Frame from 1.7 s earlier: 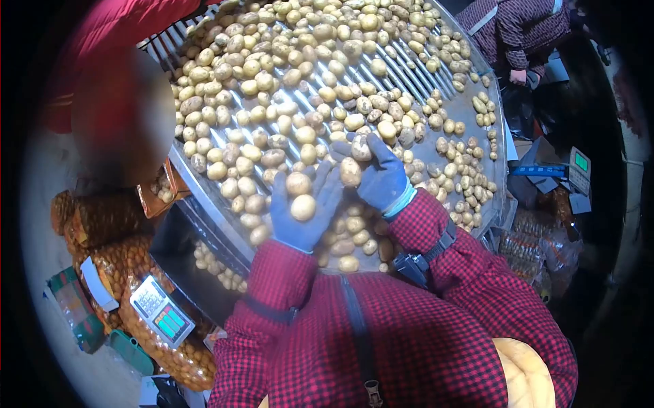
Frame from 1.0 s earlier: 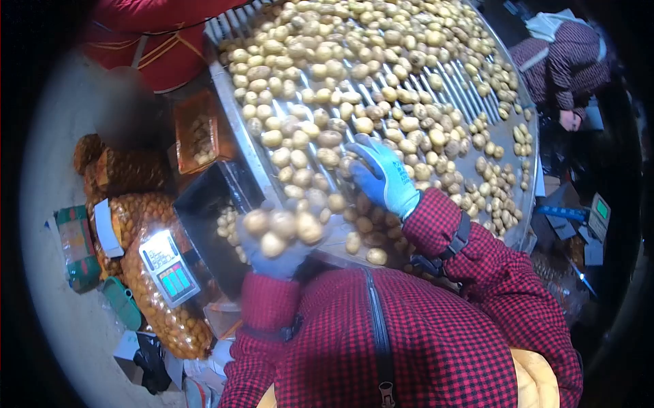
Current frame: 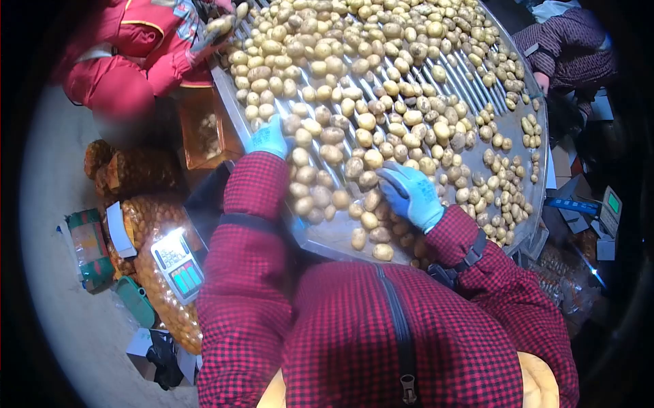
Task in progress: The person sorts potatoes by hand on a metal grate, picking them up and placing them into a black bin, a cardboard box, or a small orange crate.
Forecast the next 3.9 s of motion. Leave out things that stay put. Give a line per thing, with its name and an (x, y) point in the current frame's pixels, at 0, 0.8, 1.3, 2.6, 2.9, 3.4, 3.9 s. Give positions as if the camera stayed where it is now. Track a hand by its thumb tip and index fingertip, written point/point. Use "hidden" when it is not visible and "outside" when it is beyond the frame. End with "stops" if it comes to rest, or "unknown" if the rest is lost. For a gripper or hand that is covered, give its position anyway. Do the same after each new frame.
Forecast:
handful of potatoes: hidden hidden (424, 185) (391, 186) (385, 184) (344, 189) (319, 194)
left hand: (292, 140)/(278, 119) (263, 231)/(272, 225) (310, 189)/(300, 174) (361, 236)/(370, 206) (337, 197)/(367, 195) (356, 198)/(358, 176) (325, 189)/(314, 166)
right hand: (382, 187)/(378, 171) (330, 158)/(325, 145) (443, 162)/(410, 167) (418, 173)/(397, 162) (387, 178)/(377, 175) (383, 184)/(373, 178) (362, 173)/(345, 179)

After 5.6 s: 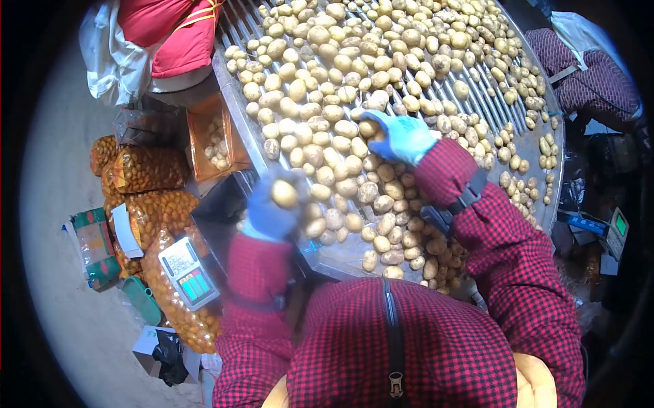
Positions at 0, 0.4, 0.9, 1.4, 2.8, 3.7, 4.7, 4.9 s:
handful of potatoes: (284, 193) (344, 201) (330, 220) hidden hidden hidden hidden hidden
pair of potatoes: hidden hidden hidden hidden hidden hidden (327, 248) (297, 252)
left hand: (296, 180)/(299, 172) (330, 192)/(349, 174) (303, 206)/(334, 191) (229, 238)/(226, 230) (263, 189)/(255, 177) (335, 190)/(331, 170) (304, 235)/(329, 224) (266, 239)/(292, 226)
right hand: (373, 145)/(365, 119) (385, 198)/(381, 165) (338, 124)/(337, 105) (384, 147)/(389, 130) (408, 170)/(403, 161) (403, 207)/(414, 184) (370, 225)/(374, 210) (343, 223)/(347, 205)

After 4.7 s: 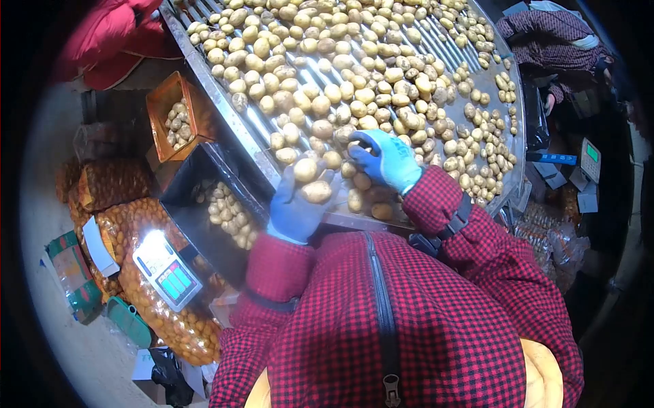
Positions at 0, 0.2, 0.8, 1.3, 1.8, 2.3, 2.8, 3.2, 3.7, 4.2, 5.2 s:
cardboard box with green tape: hidden hidden (488, 37) (488, 37) (502, 51) (522, 104) (525, 142) (582, 155) (564, 373) hidden hidden
pair of potatoes: (311, 181) (280, 188) (219, 190) hidden hidden hidden hidden hidden hidden hidden hidden
pair of small potatoes: hidden hidden hidden (493, 209) (529, 224) hidden hidden hidden hidden hidden hidden
left hand: (285, 169)/(309, 155) (245, 177)/(271, 160) (219, 187)/(214, 176) (524, 123)/(557, 95) (539, 145)/(539, 131) (541, 210)/(545, 205) (504, 257)/(515, 256) (552, 295)/(557, 296) (563, 309)/(569, 308) (527, 271)/(533, 265) (405, 229)/(406, 210)
right hand: (352, 149)/(352, 137) (324, 150)/(325, 135) (374, 181)/(362, 182) (490, 200)/(491, 179) (542, 222)/(536, 215) (555, 230)/(547, 216) (543, 234)/(525, 218) (546, 259)/(540, 247) (548, 375)/(553, 368) (556, 309)/(557, 302) (437, 194)/(439, 172)

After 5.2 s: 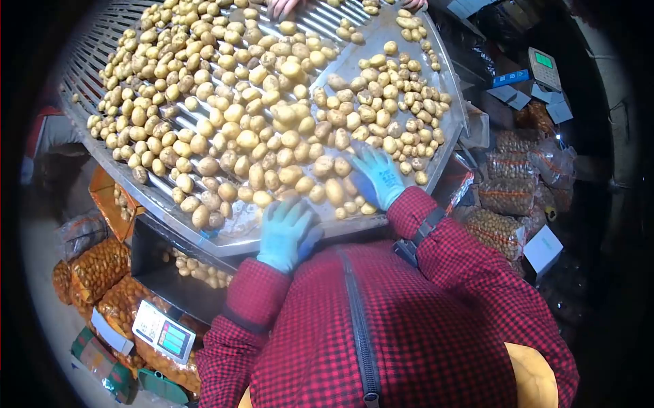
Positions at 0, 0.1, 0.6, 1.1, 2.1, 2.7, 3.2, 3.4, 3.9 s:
handful of potatoes: hidden hidden hidden (298, 224) (286, 246) (279, 232) (239, 280) (233, 283) (185, 300)
left hand: (319, 233)/(313, 212) (318, 232)/(312, 211) (313, 220)/(315, 211) (270, 196)/(297, 187) (264, 220)/(298, 220) (247, 214)/(280, 198) (204, 273)/(215, 246) (198, 282)/(208, 252) (168, 303)/(173, 286)
right hand: (353, 178)/(345, 152) (359, 163)/(350, 139) (324, 177)/(316, 166) (343, 197)/(333, 171) (362, 179)/(361, 158) (322, 143)/(317, 125) (299, 185)/(287, 167) (291, 193)/(276, 170) (316, 176)/(314, 173)

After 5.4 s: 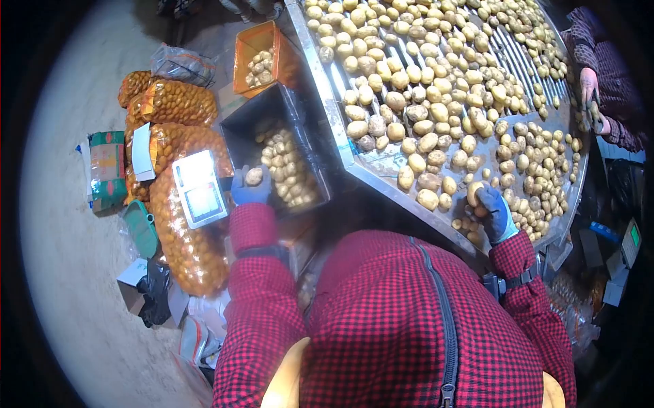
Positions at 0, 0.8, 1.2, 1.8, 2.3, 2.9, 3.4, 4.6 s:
oval yellow potato: (475, 194) (483, 202) (504, 213) (424, 211) (383, 189) hidden hidden hidden
left hand: (249, 169)/(243, 166) (424, 192)/(436, 176) (448, 179)/(445, 169) (430, 172)/(441, 180) (392, 160)/(406, 159) (494, 150)/(486, 139) (518, 177)/(519, 165) (459, 200)/(462, 183)
right hand: (481, 190)/(472, 194) (490, 200)/(480, 206) (512, 210)/(500, 210) (472, 192)/(471, 177) (444, 180)/(441, 172) (506, 167)/(496, 148) (552, 203)/(542, 195) (559, 190)/(567, 178)

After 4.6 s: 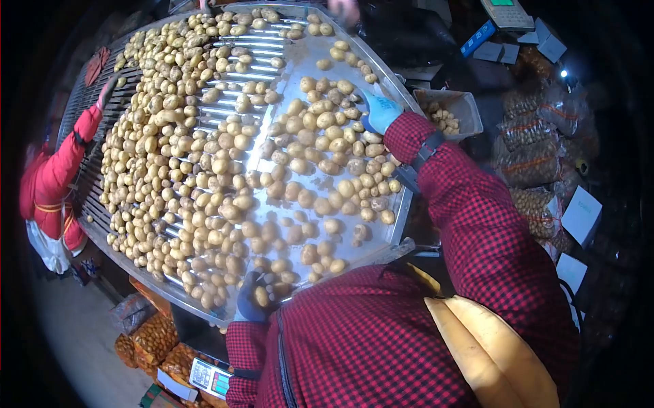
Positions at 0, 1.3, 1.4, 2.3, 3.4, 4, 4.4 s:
handful of potatoes: (262, 296) (250, 300) (249, 300) (250, 299) (228, 269) (228, 241) (222, 237)
left hand: (272, 287)/(267, 268) (237, 279)/(251, 271) (236, 278)/(250, 270) (234, 280)/(248, 271) (257, 271)/(240, 243) (241, 235)/(227, 213) (202, 226)/(222, 208)
right hand: (365, 114)/(361, 92) (344, 119)/(337, 103) (348, 102)/(343, 87) (283, 85)/(285, 74) (244, 155)/(236, 148) (219, 120)/(219, 111) (222, 135)/(221, 128)

